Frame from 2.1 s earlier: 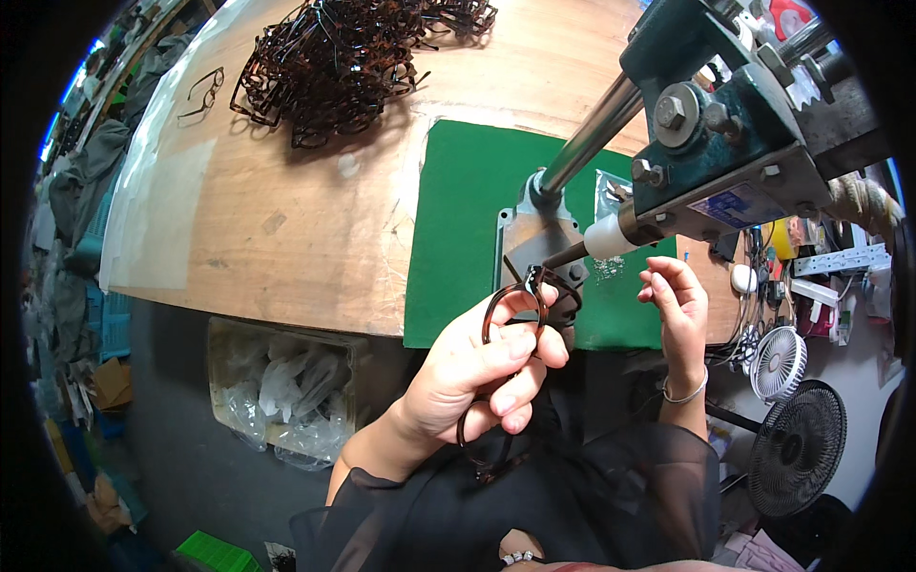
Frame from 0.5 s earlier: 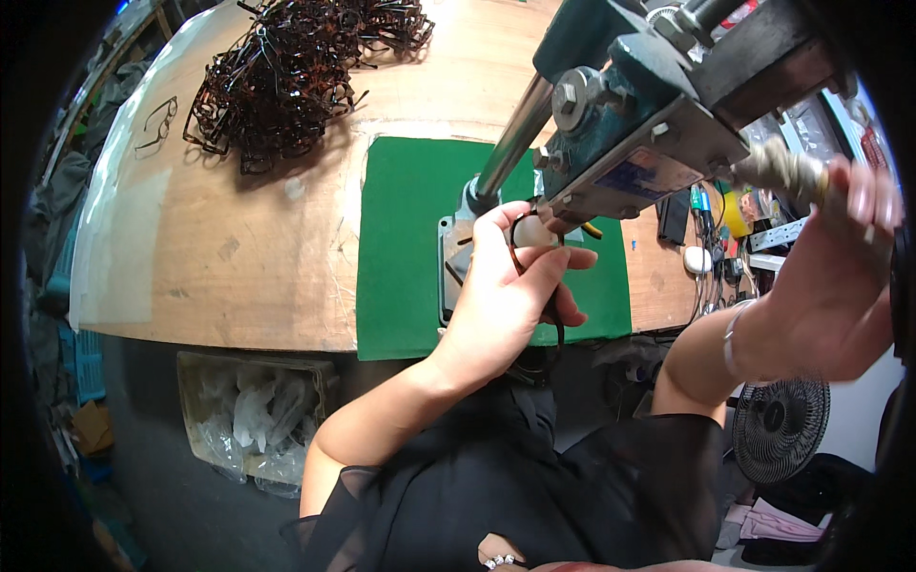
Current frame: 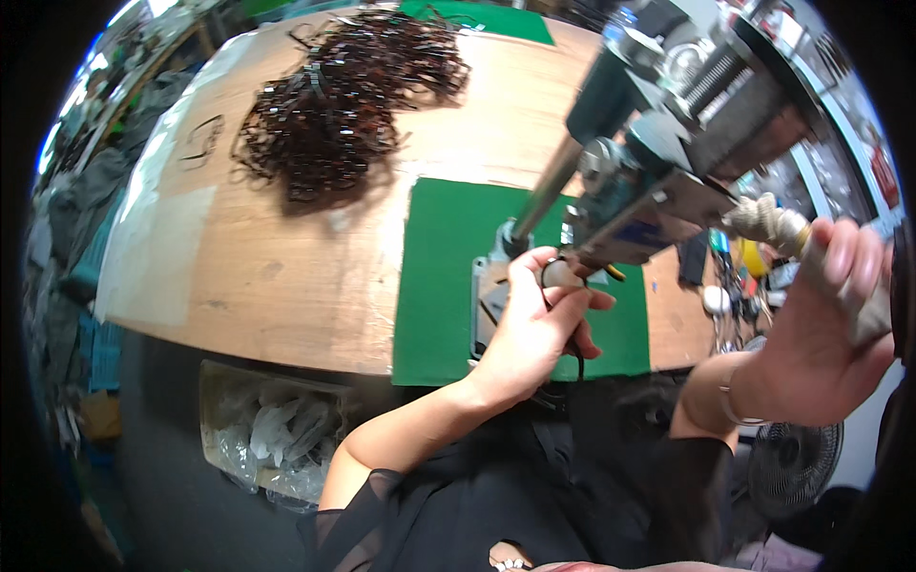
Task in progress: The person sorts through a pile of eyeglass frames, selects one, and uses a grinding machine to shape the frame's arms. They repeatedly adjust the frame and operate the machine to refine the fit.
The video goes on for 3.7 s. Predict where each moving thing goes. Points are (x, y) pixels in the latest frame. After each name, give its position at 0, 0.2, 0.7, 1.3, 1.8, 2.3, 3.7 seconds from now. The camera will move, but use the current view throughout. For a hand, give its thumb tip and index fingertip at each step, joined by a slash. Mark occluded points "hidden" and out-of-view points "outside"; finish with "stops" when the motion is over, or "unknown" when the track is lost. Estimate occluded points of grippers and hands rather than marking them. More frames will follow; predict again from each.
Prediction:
tortoiseshell eyeglass frame: (568, 307) (466, 304) (331, 326) stops
tortoiseshell eyeglass frame: hidden hidden hidden (397, 179) (392, 258) (445, 263) (495, 298)
cloth-wrapped press lever: (809, 243) (804, 201) stops
left hand: (583, 289)/(557, 254) (484, 307)/(478, 278) (356, 199)/(339, 191) (396, 180)/(402, 178) (429, 285)/(417, 289) (472, 319)/(455, 288) (522, 386)/(482, 303)
right hand: (878, 360)/(880, 258) (803, 297)/(831, 221) (651, 279)/(644, 265) (595, 350)/(595, 337) (592, 328)/(592, 314) (573, 323)/(576, 321) (525, 377)/(530, 364)

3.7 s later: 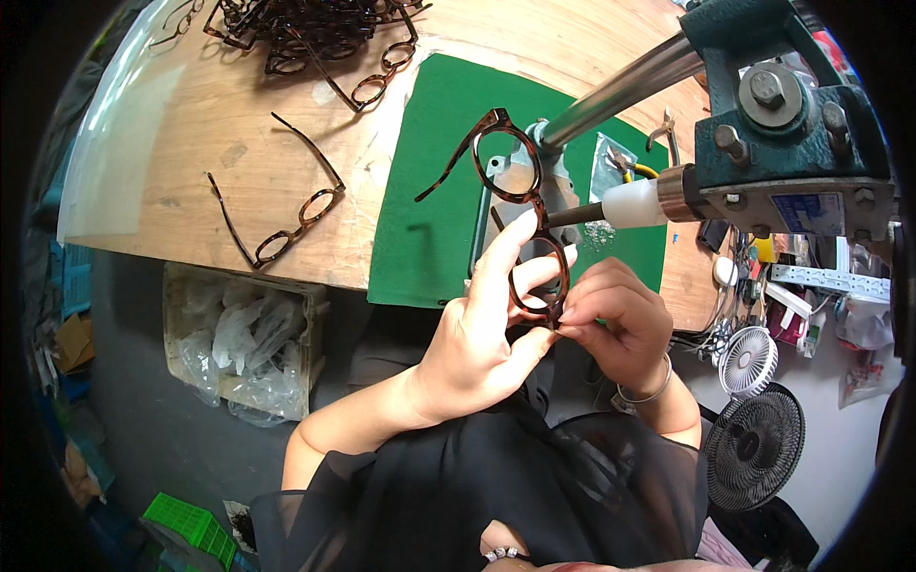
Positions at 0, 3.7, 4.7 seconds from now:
tortoiseshell eyeglass frame: (537, 214) (620, 116) (500, 178)
left hand: (545, 334)/(520, 218) (641, 248)/(626, 136) (545, 272)/(493, 162)

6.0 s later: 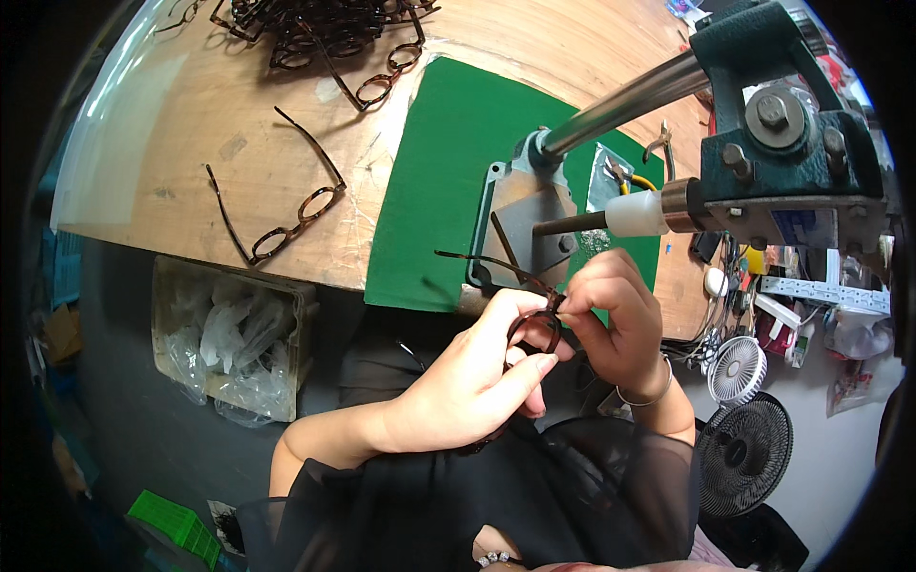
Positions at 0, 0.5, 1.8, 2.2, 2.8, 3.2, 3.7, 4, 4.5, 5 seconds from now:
tortoiseshell eyeglass frame: (522, 350) (535, 359) (639, 287) (651, 293) (642, 285) (551, 329) (362, 214) (326, 212) (314, 234) (314, 234)
tortoiseshell eyeglass frame: (389, 74) (389, 74) (389, 74) (389, 74) (389, 74) (389, 74) (389, 74) (389, 74) (447, 109) (385, 188)
cloth-wrapped press lever: hidden hidden (890, 289) (890, 312) (881, 268) (872, 259) (872, 259) (872, 259) (872, 259) hidden
left hand: (543, 362)/(550, 312) (551, 371)/(560, 318) (649, 255)/(637, 206) (660, 247)/(636, 200) (630, 237)/(612, 185) (577, 284)/(567, 228) (403, 205)/(405, 183) (360, 195)/(341, 162) (469, 113)/(461, 103) (391, 119)/(425, 86)
right hand: (557, 311)/(573, 303) (568, 317)/(582, 309) (860, 380)/(865, 347) unknown

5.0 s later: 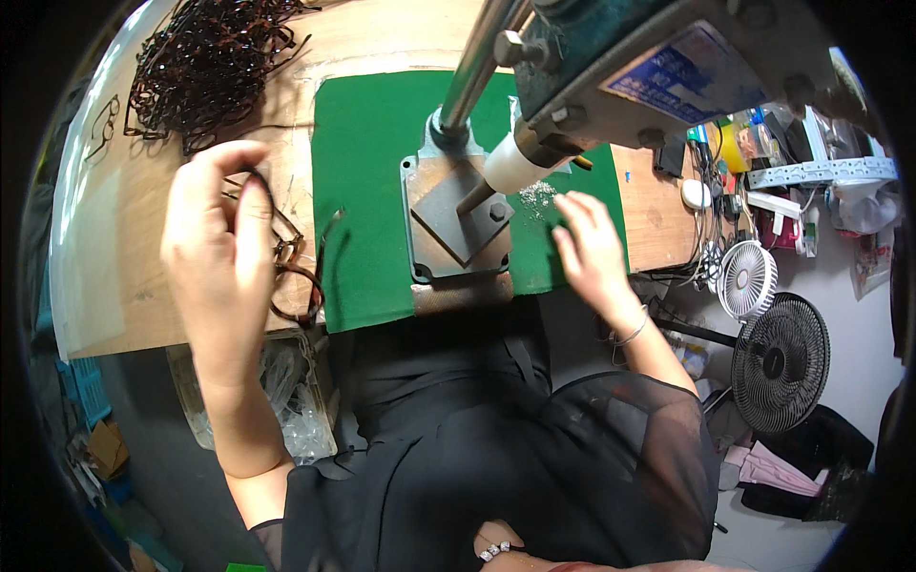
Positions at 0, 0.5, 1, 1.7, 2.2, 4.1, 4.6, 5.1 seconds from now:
tortoiseshell eyeglass frame: (269, 243) (259, 170) (326, 169) (397, 220) (411, 222) (463, 84) (467, 84) (444, 100)
left hand: (246, 186)/(259, 145) (278, 238)/(276, 204) (410, 277)/(323, 166) (479, 330)/(409, 217) (483, 332)/(417, 223) (567, 186)/(470, 89) (558, 201)/(477, 83) (535, 227)/(451, 95)
right hand: (563, 229)/(565, 201) (534, 232)/(536, 227) (527, 229)/(535, 226) (478, 319)/(485, 306) (487, 321)/(496, 310) unknown

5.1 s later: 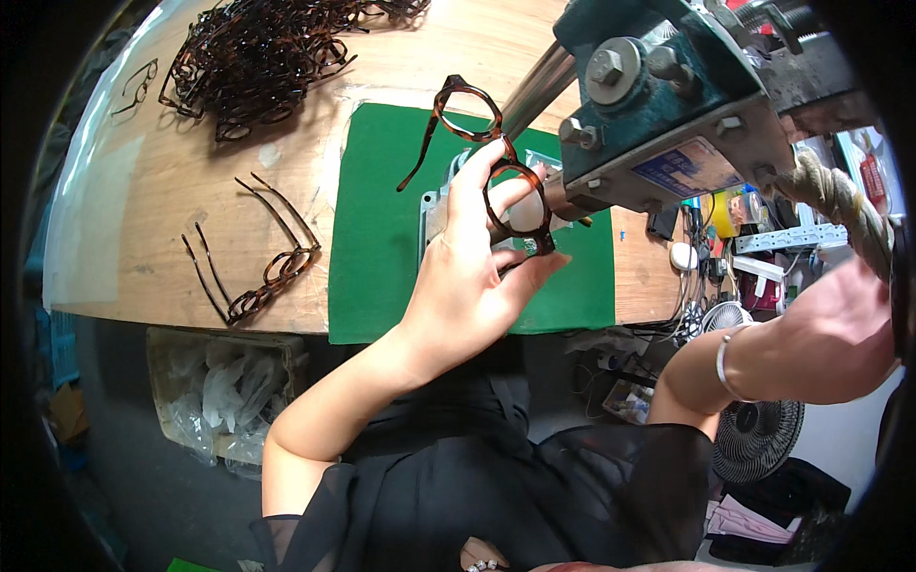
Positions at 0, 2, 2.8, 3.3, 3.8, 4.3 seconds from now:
tortoiseshell eyeglass frame: (507, 152) (527, 136) (533, 141) (527, 137) (524, 138) (429, 224)
left hand: (550, 265)/(500, 146) (577, 239)/(520, 143) (566, 239)/(532, 144) (572, 233)/(520, 138) (561, 247)/(523, 147) (483, 323)/(417, 213)

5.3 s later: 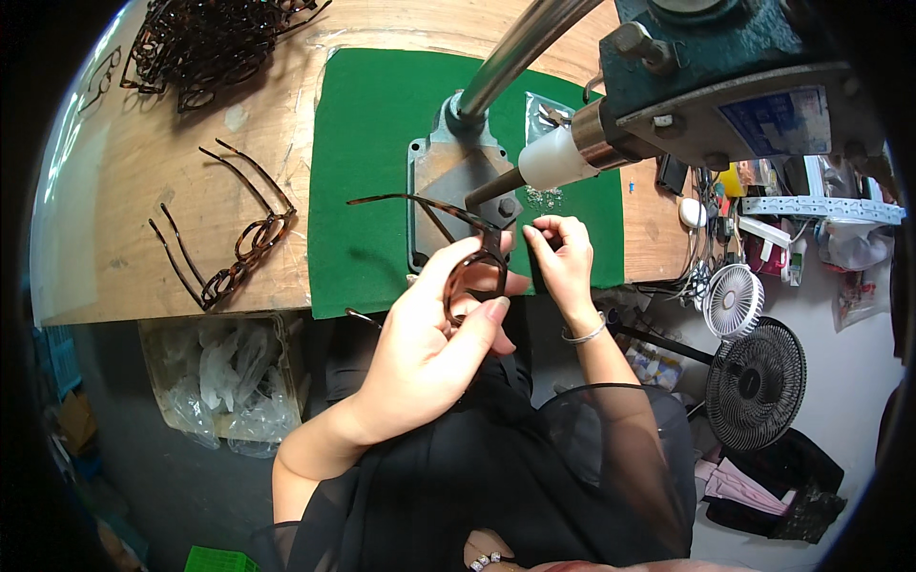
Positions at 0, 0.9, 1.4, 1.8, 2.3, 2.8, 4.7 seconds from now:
tortoiseshell eyeglass frame: (465, 303) (483, 339) (482, 385) (487, 386) (484, 391) (485, 391) (554, 223)
left hand: (497, 305)/(497, 242) (509, 344)/(510, 285) (505, 386)/(499, 323) (504, 396)/(503, 329) (503, 397)/(502, 326) (513, 388)/(514, 318) (590, 189)/(538, 131)
right hand: (534, 229)/(540, 228) (542, 256)/(550, 252) (513, 332)/(525, 323) (511, 344)/(521, 333) (506, 340)/(517, 327) (528, 327)/(542, 301) unknown

